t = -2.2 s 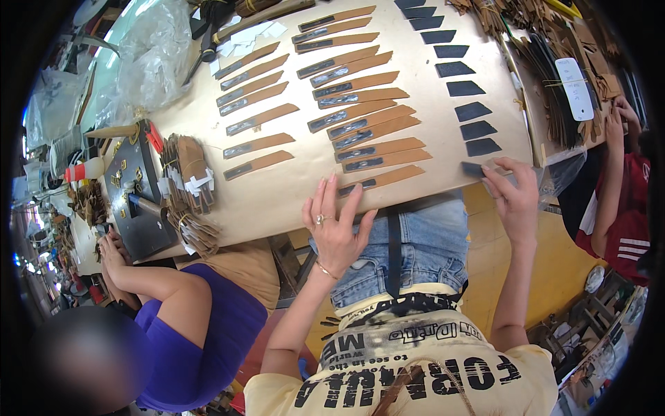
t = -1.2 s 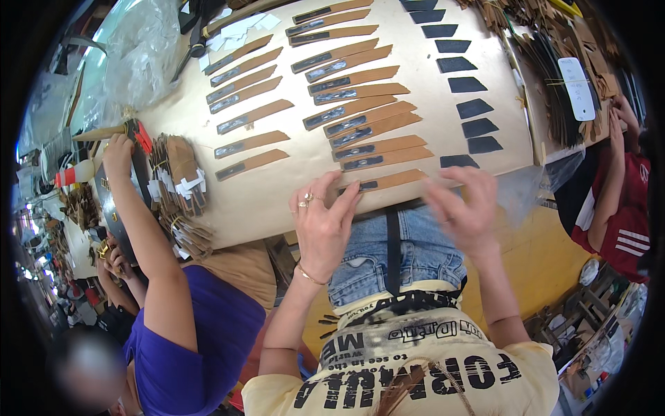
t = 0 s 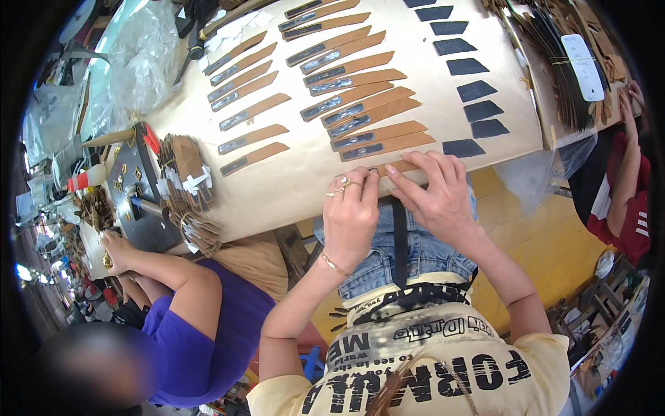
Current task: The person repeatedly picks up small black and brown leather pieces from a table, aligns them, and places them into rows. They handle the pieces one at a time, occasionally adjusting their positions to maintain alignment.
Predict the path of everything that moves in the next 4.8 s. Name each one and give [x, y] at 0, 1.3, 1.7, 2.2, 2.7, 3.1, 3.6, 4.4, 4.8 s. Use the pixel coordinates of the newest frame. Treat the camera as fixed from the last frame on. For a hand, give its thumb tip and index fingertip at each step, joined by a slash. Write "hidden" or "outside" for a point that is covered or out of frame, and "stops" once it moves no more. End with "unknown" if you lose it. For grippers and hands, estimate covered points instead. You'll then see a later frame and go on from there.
brown leather strip with black insert: [387, 147] [387, 147] [387, 147] [387, 147] [363, 153] [364, 155] [372, 153] [363, 151] [354, 152]
left hand: [369, 191]/[372, 172] [332, 186]/[326, 181] [384, 219]/[382, 216] [357, 195]/[341, 174] [348, 177]/[347, 161] [348, 184]/[347, 161] [349, 184]/[349, 160] [340, 179]/[341, 153] [342, 180]/[341, 153]
right hand: [401, 192]/[392, 169] [400, 191]/[396, 169] [392, 220]/[391, 184] [431, 168]/[413, 157] [366, 150]/[363, 142] [373, 151]/[366, 146] [400, 154]/[391, 146] [367, 143]/[366, 134] [357, 145]/[354, 134]

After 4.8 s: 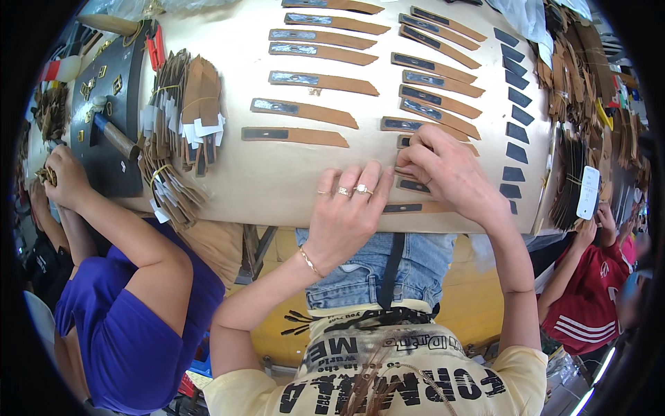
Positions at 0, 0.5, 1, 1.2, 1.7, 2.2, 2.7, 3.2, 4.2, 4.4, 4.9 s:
left hand: [372, 196]/[389, 171] [374, 198]/[390, 171] [368, 197]/[390, 169] [370, 194]/[392, 163] [369, 188]/[392, 160] [372, 186]/[391, 160] [372, 185]/[390, 161] [364, 184]/[394, 160] [364, 185]/[394, 161] [369, 185]/[392, 156] [368, 182]/[393, 155]
right hand: [409, 172]/[411, 160] [428, 180]/[429, 169] [411, 163]/[418, 153] [413, 169]/[420, 157] [411, 178]/[413, 171] [437, 167]/[444, 159] [410, 158]/[414, 153] [420, 164]/[425, 158] [411, 165]/[416, 154] [416, 173]/[424, 159] [412, 173]/[411, 158]

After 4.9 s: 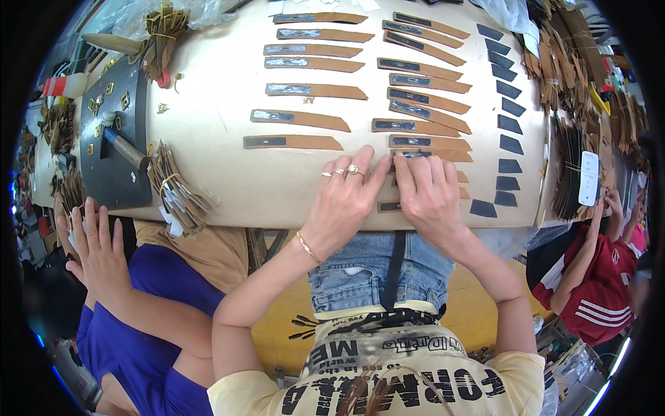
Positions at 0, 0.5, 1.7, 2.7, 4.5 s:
brown leather strip with black insert: [401, 170] [401, 170] [436, 174] [427, 170] [432, 176]
brown leather strip with black insert: [430, 156] [432, 156] [449, 156] stops
left hand: [364, 184]/[386, 156] [365, 181]/[387, 157] [386, 114]/[403, 105] [383, 181]/[385, 167] [375, 177]/[371, 170]
right hand: [406, 173]/[403, 158] [455, 153]/[456, 147] [402, 183]/[401, 157] [442, 179]/[433, 168] [480, 189]/[479, 200]

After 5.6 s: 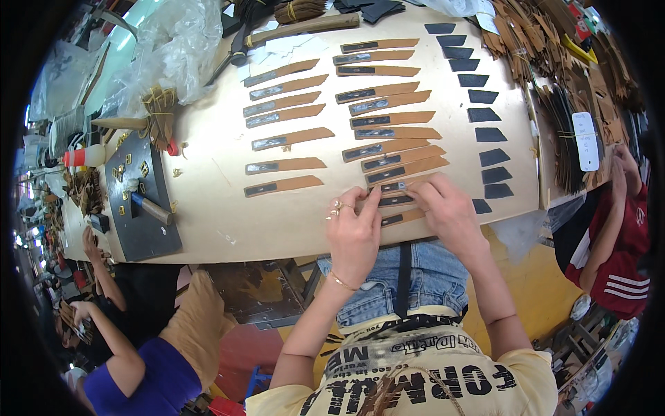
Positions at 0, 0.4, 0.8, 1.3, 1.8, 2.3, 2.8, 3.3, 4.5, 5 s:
brown leather strip with black insert: [402, 158] [402, 158] [402, 158] [403, 158] [411, 158] [412, 156] [417, 160] [404, 160] stops
left hand: [368, 207]/[377, 189] [367, 209]/[374, 187] [370, 210]/[383, 190] [370, 179]/[359, 171] [378, 177]/[375, 170] [385, 187]/[383, 163] [385, 188]/[378, 174] [363, 179]/[352, 179] [344, 171]/[337, 160] [351, 166]/[347, 151]
right hand: [419, 196]/[414, 184] [452, 186]/[453, 173] [431, 187]/[423, 175] [466, 182]/[463, 193] [416, 174]/[404, 173] [402, 188]/[401, 178] [404, 190]/[405, 184] [446, 166]/[449, 167] [459, 157]/[460, 154] [383, 172]/[384, 170]

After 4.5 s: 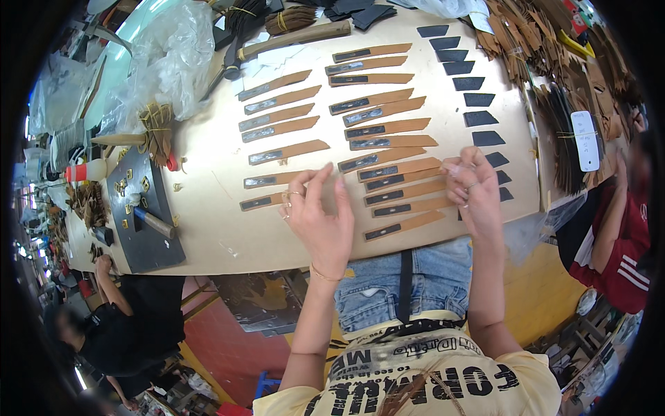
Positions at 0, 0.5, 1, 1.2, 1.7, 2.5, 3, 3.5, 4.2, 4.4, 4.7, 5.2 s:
left hand: [342, 181]/[334, 171] [348, 177]/[343, 162] [360, 185]/[350, 156] [361, 186]/[355, 166] [345, 177]/[337, 173] [351, 172]/[349, 168] [391, 193]/[380, 163] [387, 197]/[373, 165] [366, 186]/[358, 160] [364, 184]/[357, 157] [360, 182]/[350, 164] [339, 126]/[328, 114]
right hand: [456, 163]/[457, 161] [380, 183]/[381, 180] [376, 188]/[378, 184] [377, 189]/[379, 187] [421, 168]/[423, 170] [419, 152]/[432, 149] [407, 156]/[417, 154] [532, 167]/[526, 168] [443, 175]/[447, 167] [441, 176]/[442, 169] [543, 221]/[540, 220] [500, 198]/[501, 191]

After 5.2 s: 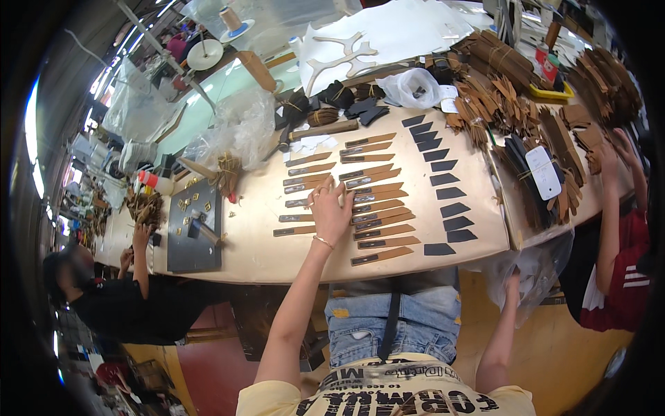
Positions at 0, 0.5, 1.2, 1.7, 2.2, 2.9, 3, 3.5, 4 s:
brown leather strip with black insert: [366, 173] [371, 176] stops
left hand: [349, 193]/[344, 186] [354, 194]/[351, 189] [353, 193]/[367, 186] [354, 193]/[352, 181] [358, 196]/[359, 192] [363, 195]/[363, 192] [362, 196]/[363, 193] [354, 194]/[354, 191] [357, 190]/[357, 189]
right hand: [507, 270]/[510, 263] [545, 266]/[550, 264] [387, 208]/[386, 191] [388, 208]/[388, 191] [385, 204]/[386, 190] [373, 198]/[374, 199] [373, 198]/[375, 200] [387, 194]/[397, 196] [415, 181]/[418, 183]

